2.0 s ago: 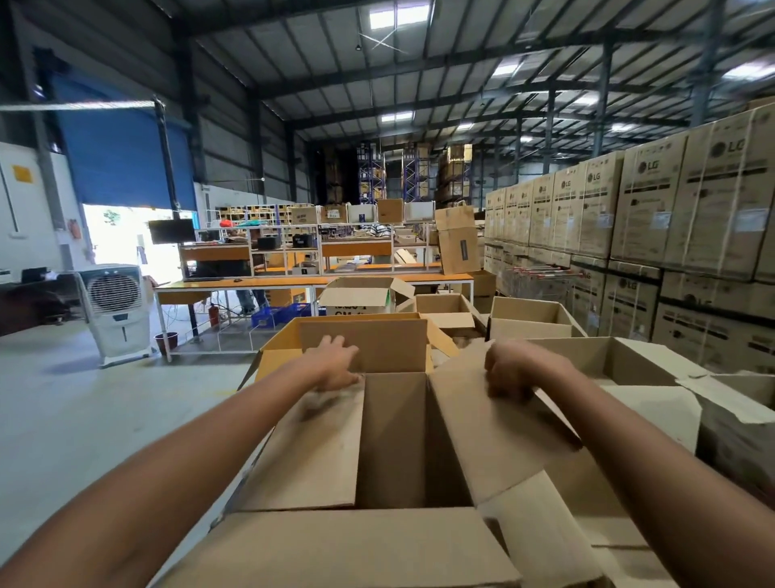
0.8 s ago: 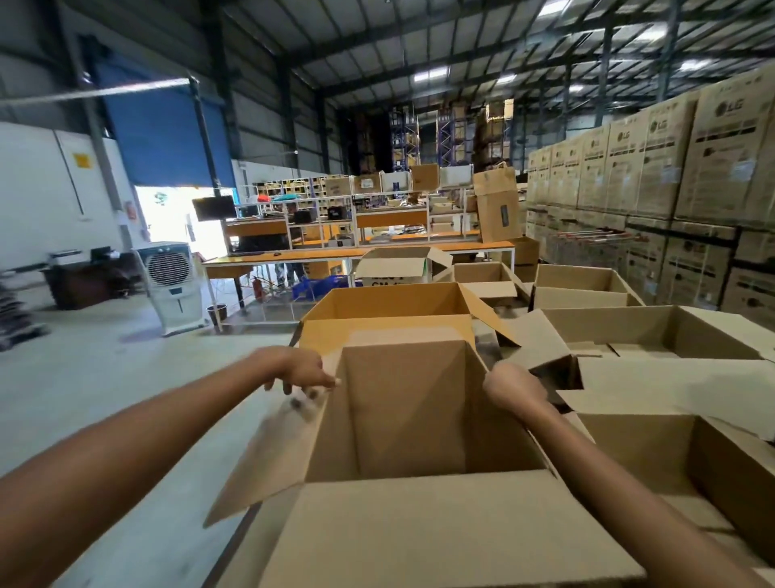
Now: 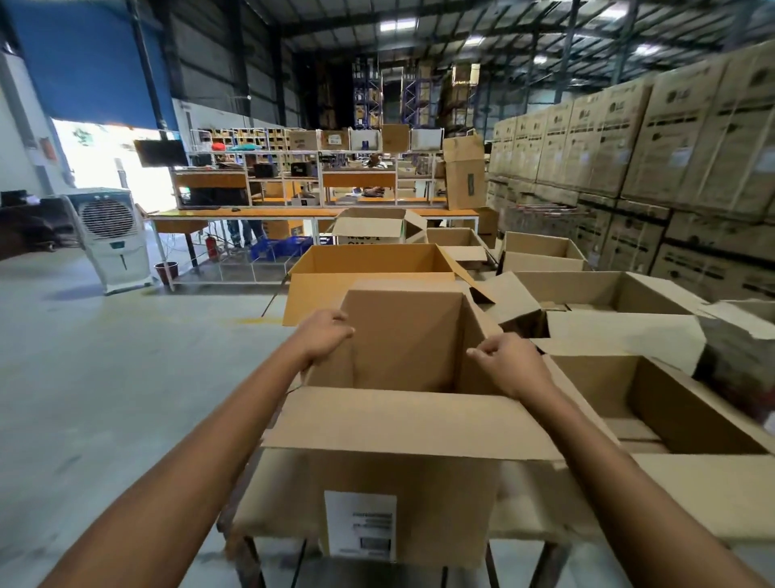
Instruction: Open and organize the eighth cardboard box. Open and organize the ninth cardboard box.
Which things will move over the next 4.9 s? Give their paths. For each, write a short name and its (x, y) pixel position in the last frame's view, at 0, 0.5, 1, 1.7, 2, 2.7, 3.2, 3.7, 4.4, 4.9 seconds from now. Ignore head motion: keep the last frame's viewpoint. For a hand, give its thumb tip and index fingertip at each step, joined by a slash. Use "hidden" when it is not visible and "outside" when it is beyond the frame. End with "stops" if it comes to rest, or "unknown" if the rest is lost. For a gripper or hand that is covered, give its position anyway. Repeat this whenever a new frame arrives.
brown cardboard box with white label: (406, 412) (407, 407) (406, 396) (306, 300) stops
yellow-orange cardboard box: (369, 269) (369, 269) (369, 269) (369, 269) (369, 269) (369, 269) (369, 269) (369, 269) (369, 269) (352, 288)
left hand: (353, 327)/(349, 319) (347, 346)/(339, 377) (318, 430)/(301, 390) (4, 584)/(11, 540) outside (103, 370)/(104, 358) (190, 295)/(195, 287) (254, 248)/(260, 239) (327, 245)/(335, 238) (332, 251)/(340, 250)
right hand: (468, 348)/(468, 365) (463, 381)/(467, 375) (457, 434)/(500, 385) (72, 585)/(122, 520) (26, 571)/(80, 519) (141, 375)/(165, 359) (204, 301)/(223, 291) (261, 257)/(274, 249) (330, 260)/(342, 262) (327, 261)/(332, 264)

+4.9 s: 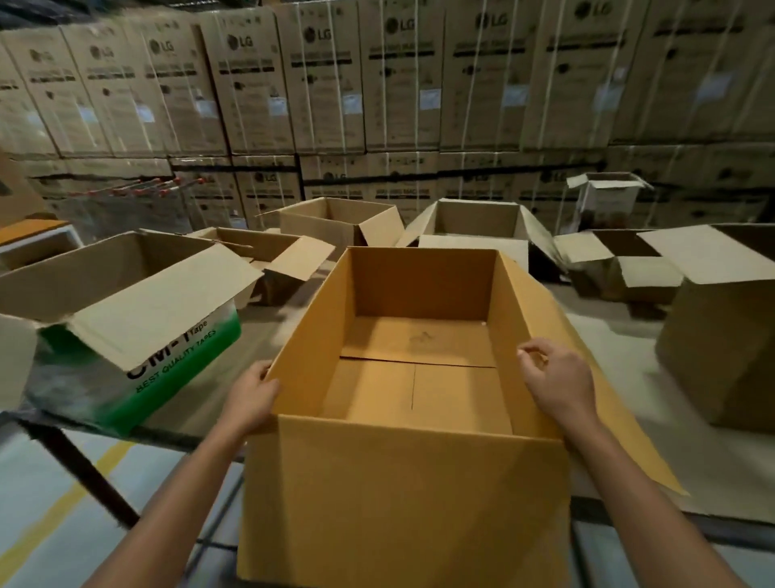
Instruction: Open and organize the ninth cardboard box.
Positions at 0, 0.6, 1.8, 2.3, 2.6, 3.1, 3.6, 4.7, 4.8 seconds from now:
yellow-orange cardboard box: (418, 386) (411, 403) (417, 382) (415, 384) (416, 387) (416, 406) (401, 463) hidden hidden
left hand: (280, 379)/(276, 364) (263, 404)/(262, 419) (298, 368)/(293, 374) (356, 433)/(350, 389) (359, 429)/(351, 404) (353, 440)/(339, 384) outside/(145, 516) outside outside
right hand: (519, 350)/(518, 346) (556, 436)/(565, 480) (554, 401)/(555, 420) (487, 449)/(485, 403) (494, 441)/(499, 419) (469, 459)/(492, 402) outside/(340, 535) outside outside

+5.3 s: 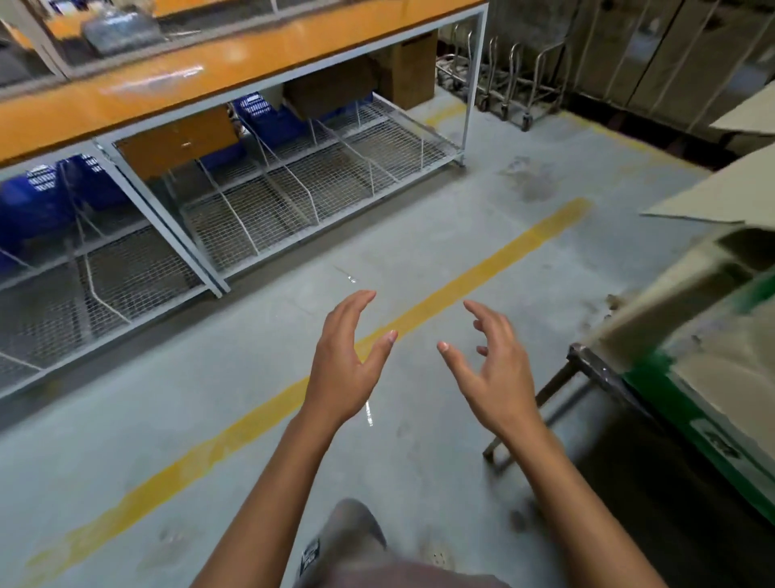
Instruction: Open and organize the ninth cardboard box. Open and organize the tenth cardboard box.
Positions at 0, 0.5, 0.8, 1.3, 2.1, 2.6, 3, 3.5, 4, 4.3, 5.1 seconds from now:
left hand: (391, 329)/(375, 291) (413, 175)/(412, 158) (458, 132)/(460, 123) (586, 70)/(586, 64) (705, 19)/(713, 13) outside outside outside outside outside outside
right hand: (444, 341)/(464, 301) (447, 181)/(470, 172) (487, 145)/(511, 144) (613, 85)/(635, 86) (720, 39)/(746, 36) outside outside outside outside outside outside

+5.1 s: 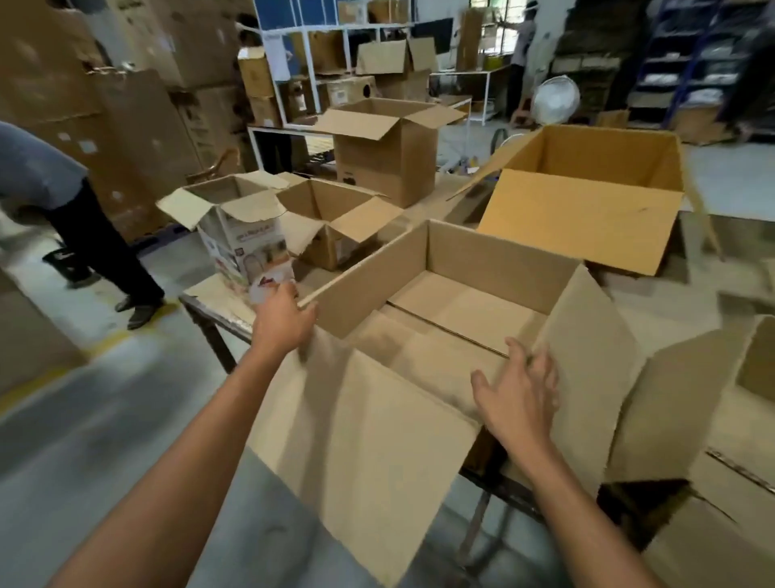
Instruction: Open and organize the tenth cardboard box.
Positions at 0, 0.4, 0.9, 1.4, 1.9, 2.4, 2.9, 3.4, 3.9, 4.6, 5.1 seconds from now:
shallow plain brown cardboard box: (442, 339) (441, 342) (430, 336) (431, 339) (429, 347) (452, 299) (716, 291) hidden hidden hidden hidden
left hand: (315, 301)/(297, 287) (323, 302)/(317, 301) (302, 319)/(298, 315) (294, 338)/(291, 338) (282, 343)/(295, 329) (269, 286)/(275, 258) (359, 266)/(362, 211) outside unknown
right hand: (476, 370)/(513, 340) (483, 378)/(532, 351) (488, 397)/(525, 372) (472, 465)/(517, 484) (433, 477)/(486, 471) (444, 472)/(530, 449) unknown

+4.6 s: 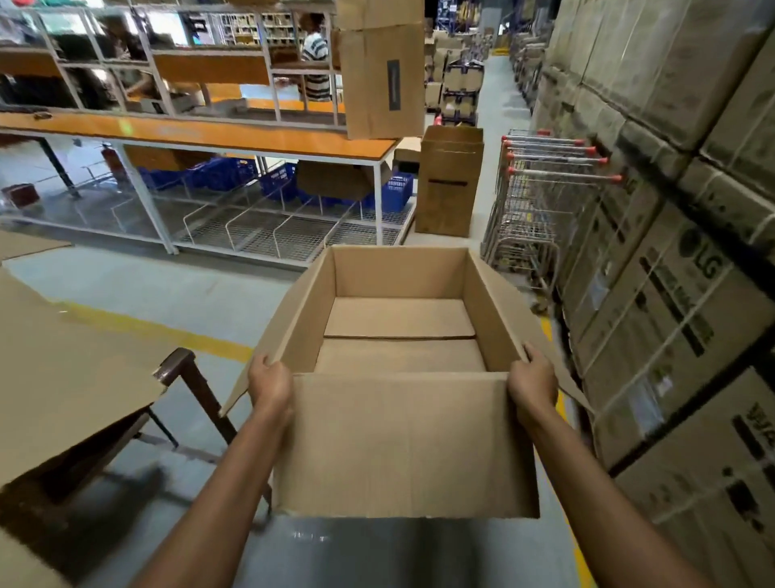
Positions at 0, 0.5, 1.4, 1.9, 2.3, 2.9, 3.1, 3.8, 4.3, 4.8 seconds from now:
shallow plain brown cardboard box: (402, 358) (358, 278) (222, 210) (146, 194) (86, 176) outside outside outside outside outside
left hand: (275, 371)/(272, 351) (274, 297)/(265, 291) (166, 242)/(149, 241) (97, 223)/(79, 221) (39, 204)/(21, 201) outside outside outside outside outside
right hand: (521, 368)/(526, 343) (436, 269)/(435, 259) (275, 192)/(274, 188) (202, 181)/(201, 176) (142, 166)/(138, 162) (18, 157)/(12, 153) outside outside outside outside

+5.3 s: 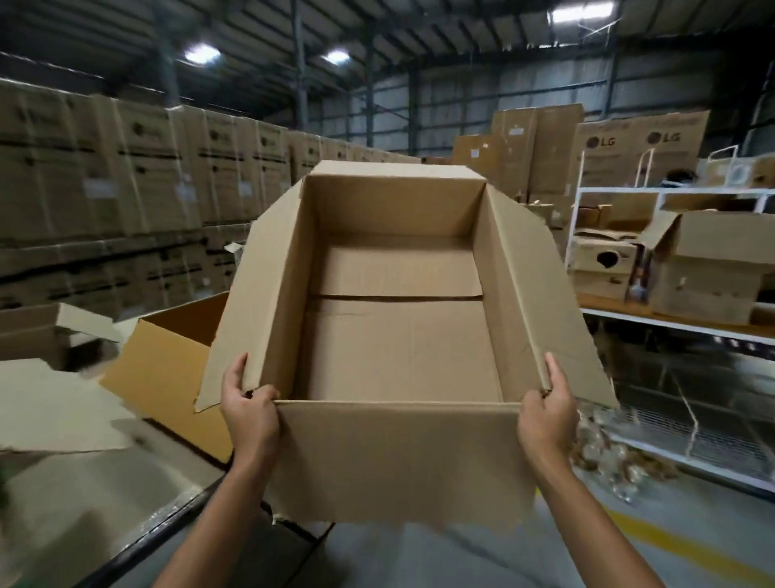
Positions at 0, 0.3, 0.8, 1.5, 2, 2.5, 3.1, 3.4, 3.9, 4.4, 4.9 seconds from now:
shallow plain brown cardboard box: (397, 333) (353, 295) (294, 269) (286, 296) (289, 318) (301, 312) (311, 298) (306, 304) (297, 316) (303, 311) (304, 312)
left hand: (270, 385)/(244, 350) (248, 357)/(215, 327) (216, 319)/(185, 299) (230, 301)/(208, 290) (235, 337)/(215, 336) (315, 324)/(294, 324) (335, 303)/(330, 311) (326, 317)/(319, 325) (268, 320)/(247, 314) (292, 313)/(275, 317) (318, 328)/(308, 342)
right hand: (538, 398)/(551, 357) (465, 330)/(471, 299) (379, 277)/(378, 258) (342, 286)/(336, 277) (334, 298)/(327, 298) (330, 309)/(329, 310) (333, 306)/(339, 312) (324, 306)/(321, 309) (324, 289)/(321, 284) (328, 290)/(322, 284) (326, 322)/(326, 332)

